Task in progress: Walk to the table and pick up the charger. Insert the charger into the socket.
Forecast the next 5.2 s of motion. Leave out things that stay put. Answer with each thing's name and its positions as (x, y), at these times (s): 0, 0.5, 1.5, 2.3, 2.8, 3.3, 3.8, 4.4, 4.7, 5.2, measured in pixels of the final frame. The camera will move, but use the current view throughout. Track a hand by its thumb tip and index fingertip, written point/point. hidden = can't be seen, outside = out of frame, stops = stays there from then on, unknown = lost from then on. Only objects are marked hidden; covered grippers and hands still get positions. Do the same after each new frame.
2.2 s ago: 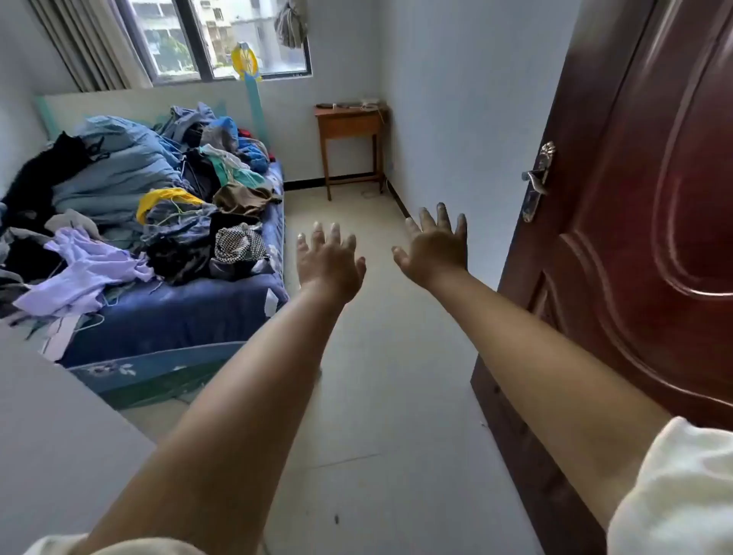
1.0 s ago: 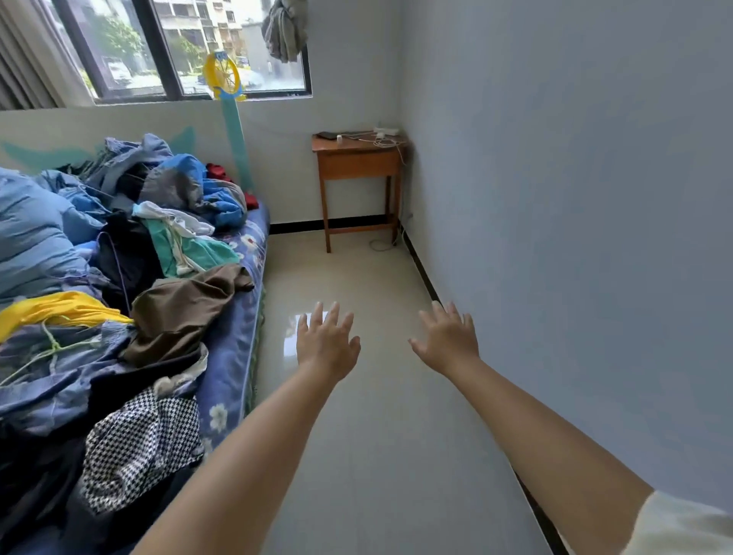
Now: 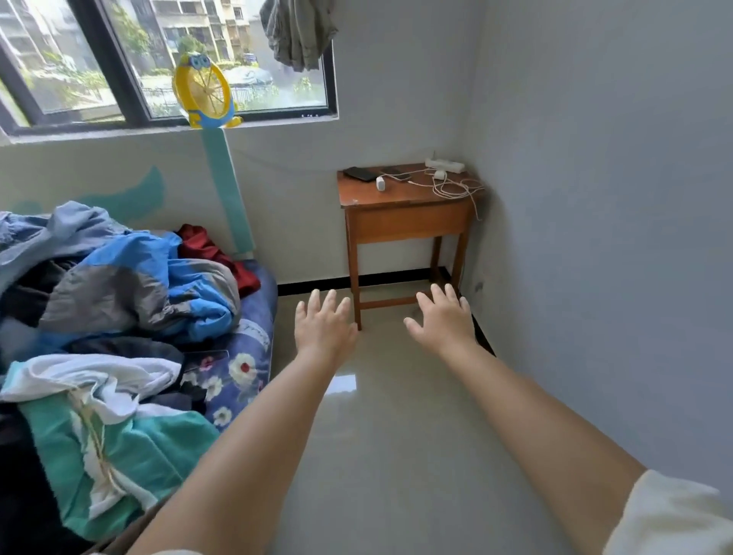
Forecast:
small white charger: (380, 183) (380, 183) (380, 183) (384, 180) (387, 177) (393, 174) (447, 143) (441, 154) stops
left hand: (353, 319)/(345, 292) (359, 212)/(354, 201) (387, 173)/(385, 169) (367, 190)/(359, 189) (367, 190)/(359, 188) (371, 188)/(365, 186) (414, 165)/(414, 161) (419, 172)/(417, 169) stops
right hand: (407, 317)/(418, 292) (397, 216)/(406, 204) (420, 176)/(426, 171) (397, 176)/(394, 179) (387, 183)/(384, 181) (402, 184)/(394, 176) (446, 150)/(449, 144) (441, 156)/(442, 155) (437, 157)/(442, 156) (431, 154)/(437, 154)

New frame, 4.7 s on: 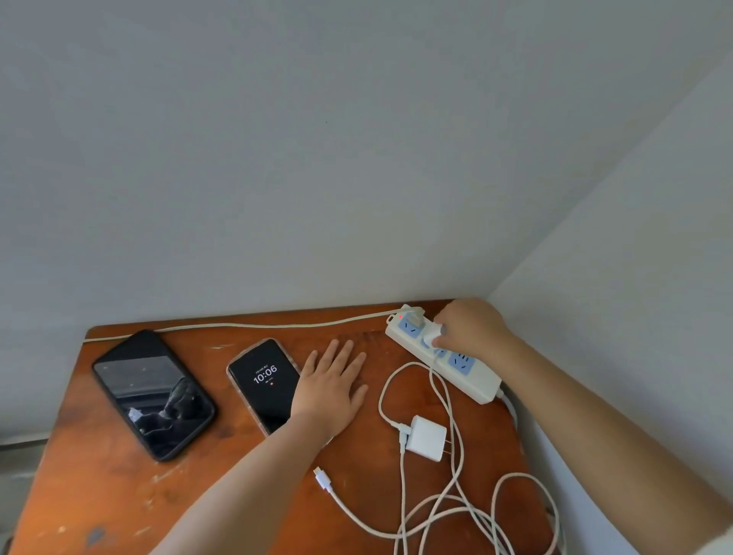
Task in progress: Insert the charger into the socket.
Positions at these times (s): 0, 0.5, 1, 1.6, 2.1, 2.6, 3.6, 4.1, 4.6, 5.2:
large white square charger: (427, 438) (427, 438) (427, 438) (427, 438) (427, 438) (417, 441) (401, 526) (382, 523) (385, 522) (498, 422)
left hand: (369, 377)/(364, 342) (368, 377)/(364, 342) (368, 378)/(364, 343) (368, 379)/(363, 344) (366, 388)/(367, 350) (329, 493)/(339, 448) (303, 533)/(309, 475) (300, 541)/(312, 483) (299, 540)/(308, 481) (370, 485)/(373, 437)
right hand: (430, 336)/(448, 339) (415, 325)/(431, 312) (431, 339)/(435, 311) (430, 342)/(429, 307) (436, 326)/(437, 316) (409, 447)/(404, 407) (398, 541)/(376, 473) (371, 538)/(363, 476) (415, 527)/(352, 482) (483, 448)/(499, 407)

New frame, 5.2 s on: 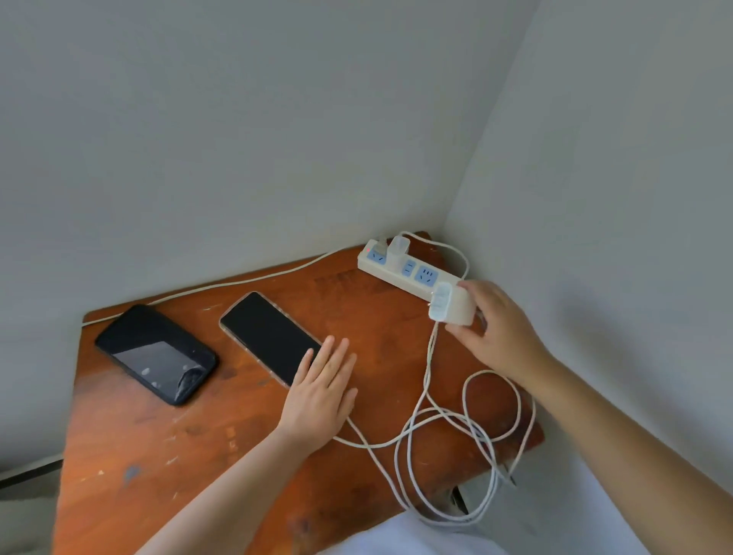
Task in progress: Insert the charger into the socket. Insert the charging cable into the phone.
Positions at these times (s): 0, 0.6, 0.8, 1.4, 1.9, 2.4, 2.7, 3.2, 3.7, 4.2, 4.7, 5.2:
large white square charger: (452, 303) (488, 253) (452, 260) (433, 262) (430, 266) (421, 269) (422, 268) (420, 269) (420, 269) (431, 265) stops
left hand: (359, 380)/(356, 346) (427, 284)/(415, 268) (399, 291)/(397, 270) (394, 301)/(398, 269) (402, 309)/(403, 274) (409, 306)/(411, 273) (407, 306)/(409, 272) (408, 308)/(409, 273) (407, 309)/(408, 275) (403, 338)/(404, 301) (343, 426)/(329, 377) (293, 442)/(273, 399)
right hand: (443, 325)/(450, 290) (485, 261)/(498, 233) (446, 268)/(448, 242) (439, 261)/(413, 249) (440, 247)/(423, 250) (425, 261)/(412, 253) (429, 266)/(413, 252) (427, 263)/(411, 252) (425, 268)/(409, 253) (453, 341)/(444, 316) (430, 420)/(432, 378) (409, 408)/(420, 372)

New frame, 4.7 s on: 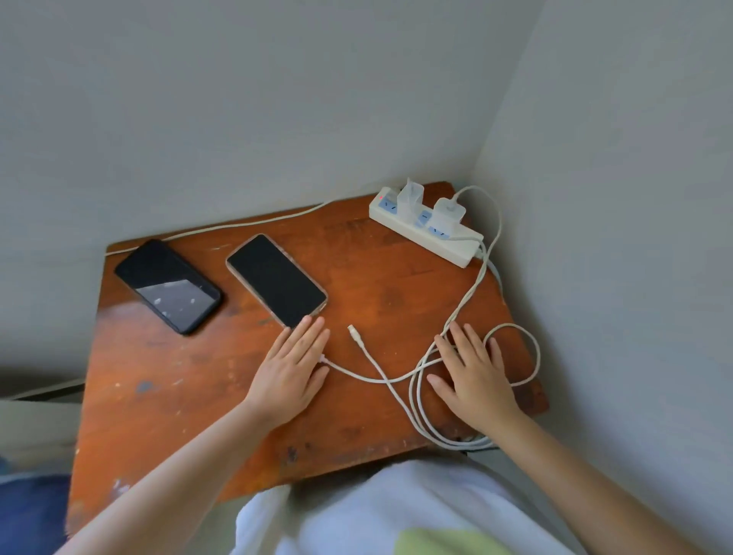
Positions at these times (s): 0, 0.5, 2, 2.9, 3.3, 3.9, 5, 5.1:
phone in clear case: (276, 281) (276, 281) (276, 281) (276, 281) (276, 281) (273, 287) (248, 329) (248, 330)
white charging cable with slim plug: (380, 372) (380, 372) (346, 328) (363, 357) (363, 357) (348, 332) (321, 353) (319, 353)
left hand: (332, 367)/(328, 322) (286, 377)/(273, 337) (265, 317)/(266, 278) (303, 289)/(304, 254) (307, 296)/(306, 258) (274, 329)/(311, 271) (276, 367)/(295, 301) (277, 368)/(295, 301)
right hand: (429, 375)/(437, 335) (407, 360)/(424, 327) (340, 322)/(350, 315) (395, 236)/(410, 188) (388, 237)/(406, 186) (331, 331)/(344, 313) (330, 375)/(318, 367) (330, 373)/(318, 366)

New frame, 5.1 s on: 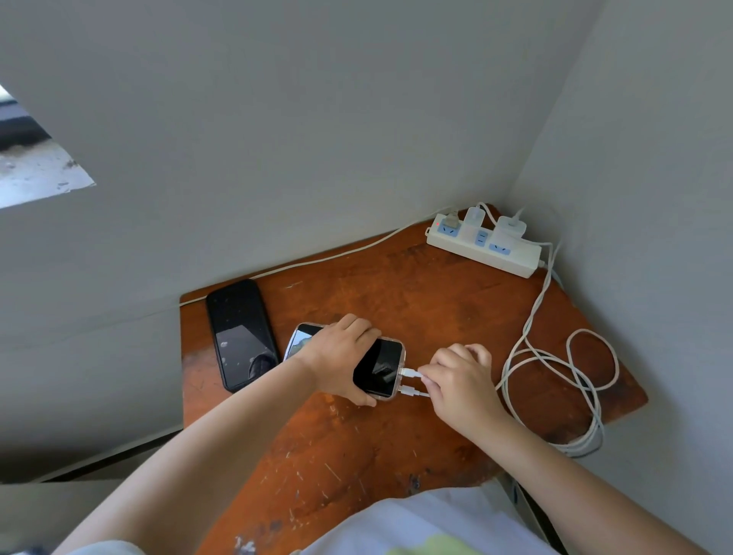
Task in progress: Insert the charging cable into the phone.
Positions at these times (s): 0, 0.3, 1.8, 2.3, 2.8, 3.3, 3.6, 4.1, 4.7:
phone in clear case: (345, 360) (347, 360) (351, 371) (354, 361) (385, 312) (385, 306) stops
white charging cable with slim plug: (417, 374) (417, 369) (421, 379) (422, 368) (435, 338) (425, 351) (422, 359) (410, 378) (410, 378)
left hand: (381, 395)/(381, 328) (384, 396)/(381, 325) (390, 409)/(384, 335) (387, 399)/(384, 327) (394, 351)/(422, 304) (385, 353)/(414, 292) (360, 377)/(347, 330) (364, 380)/(343, 334) (362, 381)/(343, 335)
right hand: (434, 392)/(427, 385) (434, 385)/(428, 377) (441, 383)/(437, 388) (438, 384)/(434, 378) (437, 368)/(436, 356) (430, 383)/(426, 370) (431, 395)/(431, 371) (418, 408)/(430, 383) (415, 389)/(431, 380)

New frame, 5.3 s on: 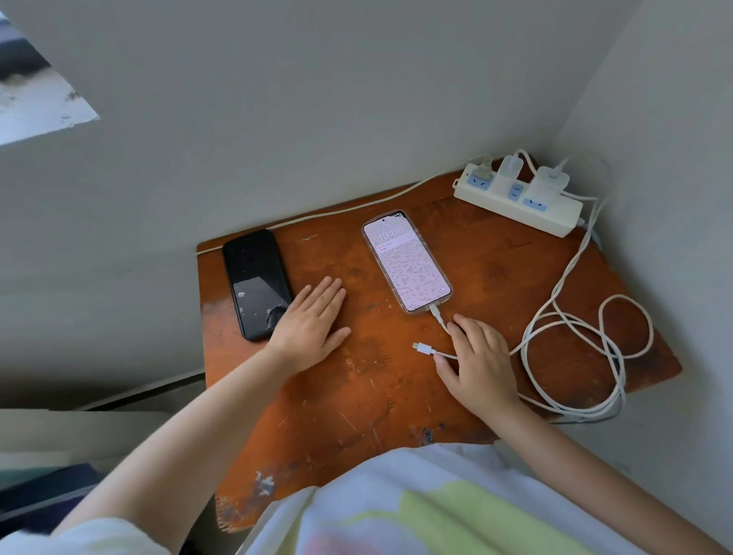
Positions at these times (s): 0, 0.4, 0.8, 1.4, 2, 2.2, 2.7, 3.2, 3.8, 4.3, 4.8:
black phone: (258, 285) (258, 285) (258, 272) (268, 282) (282, 328) stops
white charging cable with wide plug: (442, 354) (431, 348) (356, 332) (356, 338) (362, 333) (360, 334) stops
left hand: (350, 326)/(344, 282) (352, 323)/(345, 281) (301, 311)/(299, 263) (279, 333)/(313, 271) (333, 359)/(319, 301) (328, 371)/(316, 312) (339, 370)/(315, 318) (331, 373)/(316, 315) (337, 367)/(318, 316) (341, 362)/(317, 318) (336, 369)/(318, 315)
right hand: (440, 362)/(454, 333) (444, 358)/(442, 355) (373, 338)/(369, 338) (364, 350)/(366, 345) (378, 344)/(373, 343) (378, 343)/(372, 344) (384, 341)/(373, 341) (378, 338)/(368, 339) (379, 341)/(372, 345) (379, 337)/(373, 342) (381, 334)/(375, 341)

